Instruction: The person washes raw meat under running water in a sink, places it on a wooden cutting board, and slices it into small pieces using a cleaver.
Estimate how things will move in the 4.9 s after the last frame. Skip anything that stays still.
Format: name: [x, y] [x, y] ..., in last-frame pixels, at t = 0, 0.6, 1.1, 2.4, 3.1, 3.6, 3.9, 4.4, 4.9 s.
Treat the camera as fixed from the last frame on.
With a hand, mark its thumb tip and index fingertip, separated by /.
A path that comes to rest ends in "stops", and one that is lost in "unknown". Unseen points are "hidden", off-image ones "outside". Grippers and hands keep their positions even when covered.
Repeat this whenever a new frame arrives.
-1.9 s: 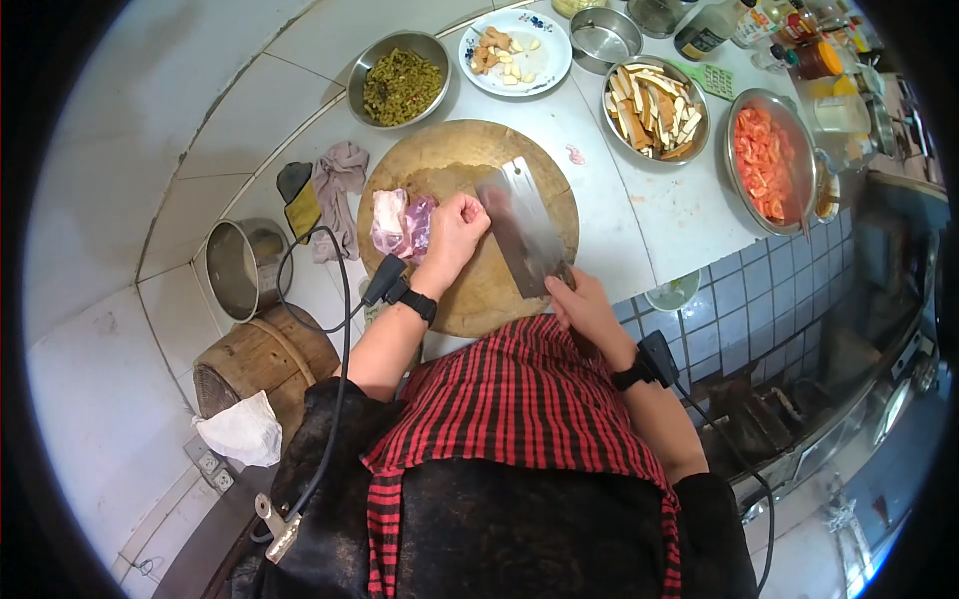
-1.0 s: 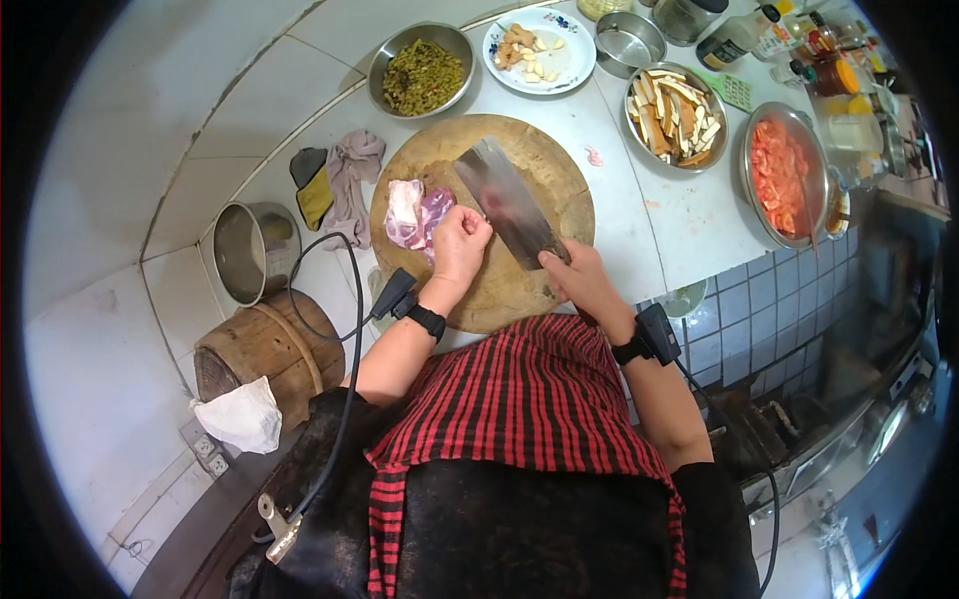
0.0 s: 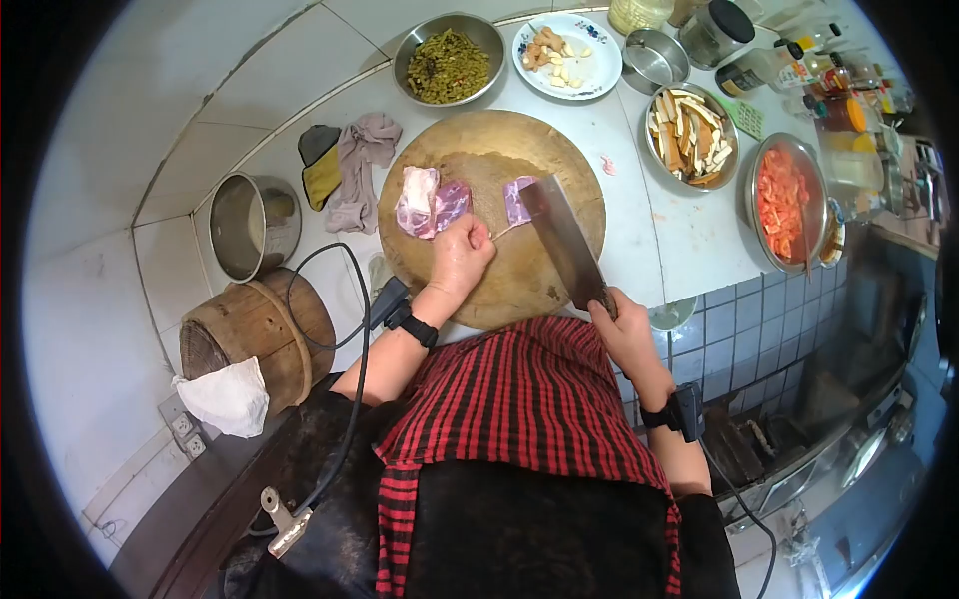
steel cleaver: [568, 246] [590, 248] [565, 258] [563, 279] [592, 271] [553, 259] [567, 251] [597, 253] [580, 260]
small piece of lean raw meat: [520, 201] [528, 200] [519, 208] [498, 211] [497, 211] [494, 211] [497, 212] stops
left hand: [485, 238]/[482, 237] [522, 225]/[515, 218] [504, 234]/[501, 236] [473, 254]/[473, 252] [477, 237]/[475, 239] [482, 246]/[480, 246] [497, 246]/[495, 242] [510, 222]/[509, 211] [505, 230]/[499, 232]
right hand: [593, 303]/[596, 300] [603, 310]/[601, 311] [593, 317]/[591, 315] [611, 328]/[620, 331] [611, 330]/[612, 331] [589, 317]/[594, 317] [598, 312]/[600, 311] [615, 314]/[616, 318] [601, 320]/[600, 320]

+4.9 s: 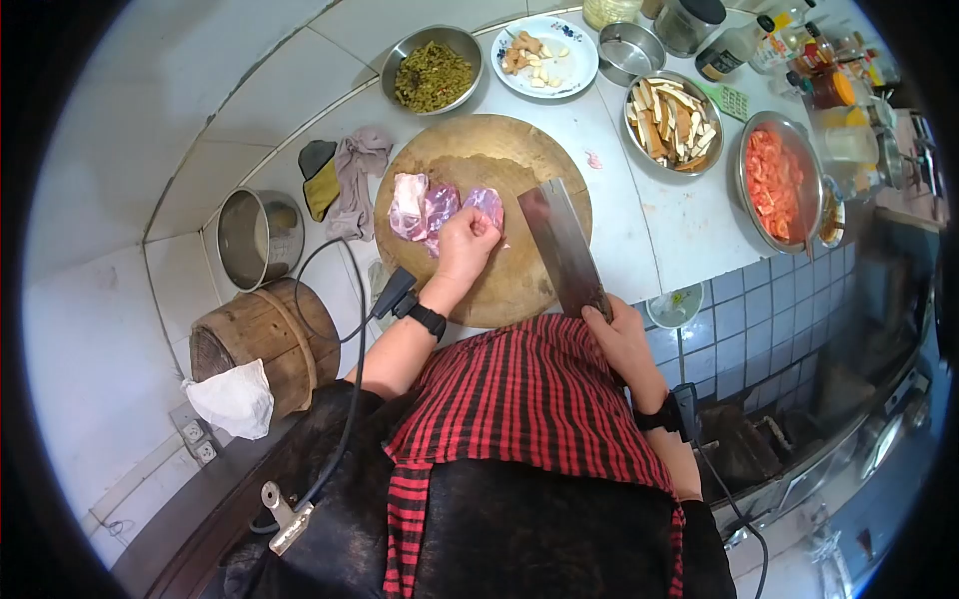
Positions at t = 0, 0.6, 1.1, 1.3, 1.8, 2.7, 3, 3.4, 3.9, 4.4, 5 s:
steel cleaver: [565, 250] [648, 243] [648, 228] [642, 231] [617, 243] [596, 246] [615, 244] [648, 231] [543, 201] [536, 210] [539, 188]
small piece of lean raw meat: [485, 205] [497, 203] [508, 201] [508, 201] [508, 201] [508, 201] [508, 201] [509, 198] [509, 194] [503, 183] [479, 179]
left hand: [491, 227]/[486, 229] [585, 148]/[594, 140] [587, 138]/[596, 129] [582, 142]/[582, 145] [499, 166]/[497, 156] [498, 245]/[496, 231] [542, 210]/[536, 210] [584, 149]/[582, 149] [501, 221]/[494, 194] [516, 205]/[515, 189] [508, 202]/[507, 185]
right hand: [589, 309]/[589, 310] [645, 300]/[644, 310] [652, 285]/[649, 291] [647, 290]/[643, 294] [624, 306]/[622, 307] [604, 309]/[604, 314] [622, 305]/[621, 309] [650, 292]/[648, 298] [585, 253]/[592, 247] [583, 259]/[589, 244] [581, 233]/[591, 230]

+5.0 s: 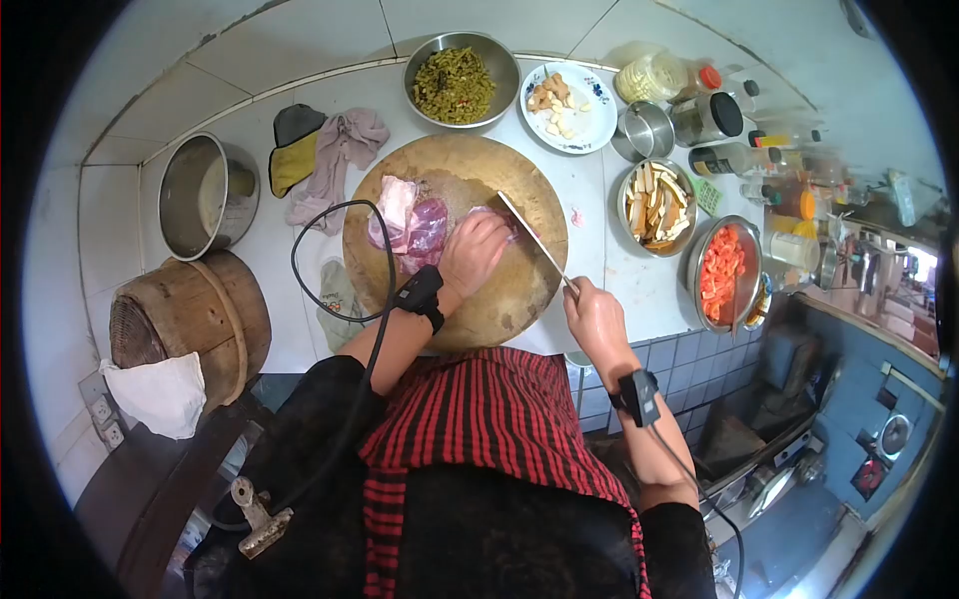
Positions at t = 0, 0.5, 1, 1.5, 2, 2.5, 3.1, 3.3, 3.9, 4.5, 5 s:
steel cleaver: [536, 240] [503, 222] [511, 237] [527, 256] [522, 241] [497, 204] [491, 207] [516, 227] [500, 207] [474, 197] [525, 243]
left hand: [503, 244]/[509, 229] [501, 247]/[505, 233] [500, 249]/[504, 229] [500, 247]/[504, 231] [495, 247]/[498, 231] [497, 247]/[499, 231] [494, 252]/[498, 234] [489, 250]/[491, 237] [487, 245]/[489, 233] stops
right hand: [566, 293]/[573, 291] [540, 277]/[548, 271] [544, 289]/[553, 284] [560, 310]/[569, 309] [551, 296]/[560, 293] [527, 256]/[535, 247] [521, 263]/[532, 258] [544, 281]/[554, 279] [524, 261]/[535, 260] [509, 253]/[517, 248] [552, 299]/[562, 299]

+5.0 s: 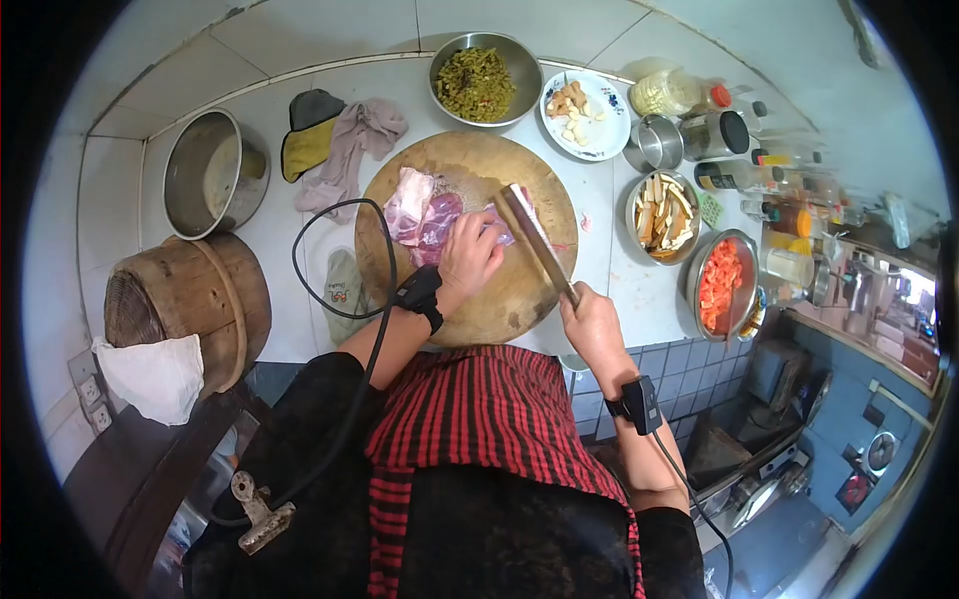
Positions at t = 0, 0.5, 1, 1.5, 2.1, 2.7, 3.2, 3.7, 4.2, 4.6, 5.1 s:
steel cleaver: [539, 243] [486, 197] [518, 246] [531, 245] [499, 216] [488, 211] [515, 258] [513, 239] [479, 213] [514, 265] [512, 249]
small piece of lean raw meat: [499, 226] [506, 226] [516, 221] [504, 230] [517, 223] stops
left hand: [497, 247]/[499, 232] [497, 250]/[496, 236] [496, 247]/[495, 235] [497, 248]/[498, 237] [494, 250]/[497, 234] [490, 250]/[490, 241] [485, 254]/[493, 240] [483, 255]/[491, 243] [485, 254]/[488, 245] [487, 253]/[490, 244] [482, 259]/[485, 252]
right hand: [564, 299]/[572, 300] [519, 258]/[527, 254] [543, 295]/[553, 295] [553, 299]/[559, 297] [528, 272]/[536, 276] [517, 266]/[529, 266] [547, 314]/[557, 307] [538, 292]/[548, 292] [509, 267]/[518, 268] [546, 314]/[556, 318] [536, 302]/[543, 300]

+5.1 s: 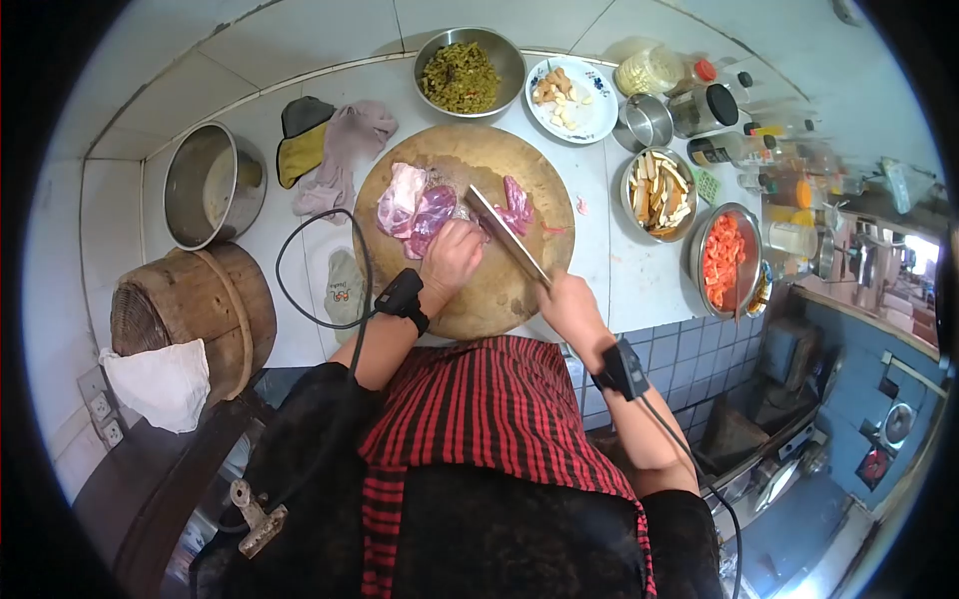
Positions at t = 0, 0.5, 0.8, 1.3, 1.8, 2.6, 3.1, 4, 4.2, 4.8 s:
steel cleaver: [508, 235] [497, 236] [484, 225] [592, 221] [615, 225] [577, 240] [563, 245] [499, 222] [528, 224] [567, 250]
small piece of lean raw meat: [511, 213] [512, 212] [512, 212] [523, 205] [531, 229] [525, 238] [506, 232] [499, 236] stops
left hand: [478, 246]/[481, 239] [479, 243]/[479, 237] [479, 244]/[480, 240] [544, 227]/[549, 220] [549, 213]/[546, 207] [528, 252]/[526, 235] [503, 234]/[499, 230] [503, 245]/[510, 226] [501, 241]/[503, 226] [492, 222]/[503, 215]
right hand: [536, 286]/[543, 283] [522, 290]/[532, 292] [510, 279]/[522, 282] [602, 287]/[611, 296] [616, 287]/[620, 296] [584, 296]/[589, 305] [573, 305]/[578, 313] [529, 280]/[537, 278] [549, 284]/[559, 286] [561, 298]/[563, 311]

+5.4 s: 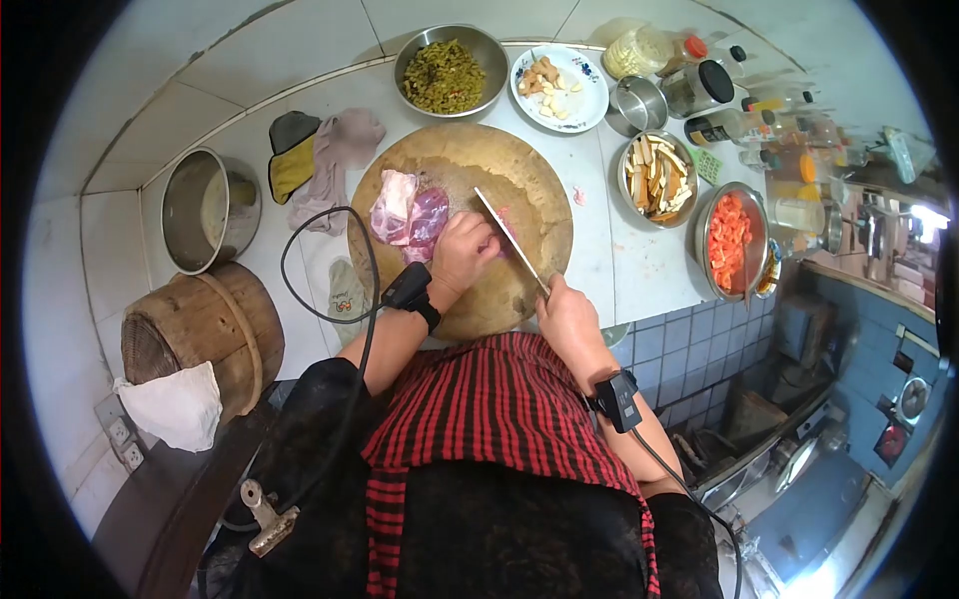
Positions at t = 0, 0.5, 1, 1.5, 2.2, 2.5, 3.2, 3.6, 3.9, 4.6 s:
steel cleaver: [512, 241] [516, 222] [504, 243] [517, 240] [516, 225] [501, 245] [508, 252] [500, 219] [504, 257] [508, 264]
left hand: [490, 238]/[490, 232] [492, 242]/[490, 234] [490, 245]/[490, 235] [498, 252]/[493, 238] [492, 250]/[488, 242] [490, 250]/[486, 243] [488, 251]/[484, 243] [486, 263]/[484, 247] stops
right hand: [539, 295]/[552, 295] [541, 274]/[551, 273] [538, 297]/[548, 292] [553, 292]/[562, 289] [544, 282]/[555, 280] [534, 299]/[540, 292] [531, 305]/[540, 304] [524, 276]/[534, 275] [532, 311]/[541, 303] [534, 314]/[544, 311]

